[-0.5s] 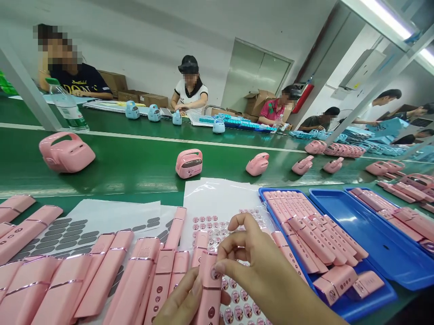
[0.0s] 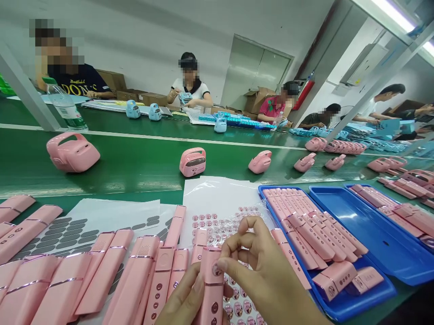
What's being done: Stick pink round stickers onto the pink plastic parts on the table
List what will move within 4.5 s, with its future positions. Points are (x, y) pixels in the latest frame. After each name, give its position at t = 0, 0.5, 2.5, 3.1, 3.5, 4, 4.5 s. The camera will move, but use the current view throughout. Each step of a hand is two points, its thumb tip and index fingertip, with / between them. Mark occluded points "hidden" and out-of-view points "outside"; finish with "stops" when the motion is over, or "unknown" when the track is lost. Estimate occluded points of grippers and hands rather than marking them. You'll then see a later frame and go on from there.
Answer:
long pink plastic part: (177, 276) (177, 276) (177, 276) (177, 276) (177, 276) (201, 290) (182, 300)
right hand: (224, 259)/(238, 240) (246, 266)/(243, 234) (209, 211)/(209, 207) (231, 253)/(230, 233) (228, 254)/(230, 235) stops

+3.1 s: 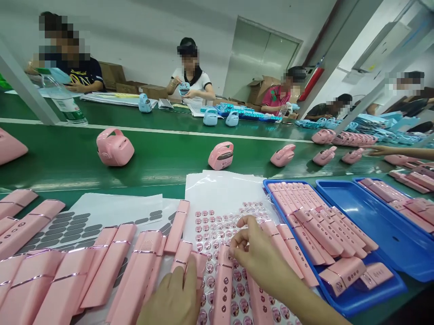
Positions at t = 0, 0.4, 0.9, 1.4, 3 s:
long pink plastic part: (197, 278) (197, 278) (205, 287) (186, 295) (186, 295)
left hand: (183, 283)/(191, 262) (184, 287)/(200, 258) (197, 283)/(203, 252) (193, 211)/(195, 215) outside/(237, 304)
right hand: (235, 249)/(235, 229) (233, 249)/(235, 230) (234, 250)/(235, 234) (233, 248)/(235, 233) (232, 245)/(230, 238)

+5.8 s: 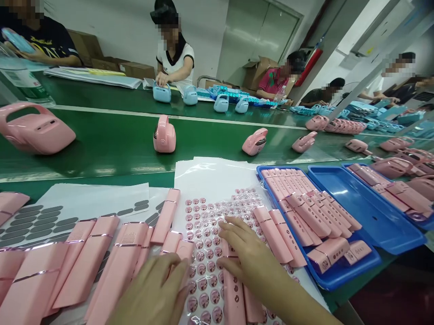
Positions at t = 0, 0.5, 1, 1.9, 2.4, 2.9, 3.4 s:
long pink plastic part: (233, 284) (234, 283) (234, 283) (234, 281) (233, 279) (234, 280) (232, 274)
long pink plastic part: (182, 257) (185, 269) (196, 270) (181, 306) (181, 306) (181, 306) hidden
left hand: (180, 281)/(189, 264) (177, 283)/(188, 255) (189, 289)/(198, 259) (219, 291)/(232, 250) (222, 296)/(230, 251) (236, 298)/(232, 256) (230, 293)/(227, 249)
right hand: (223, 259)/(215, 238) (225, 195)/(214, 188) (221, 199)/(212, 194) (229, 283)/(227, 243) (236, 278)/(231, 242) (239, 275)/(232, 245) (230, 274)/(230, 238)

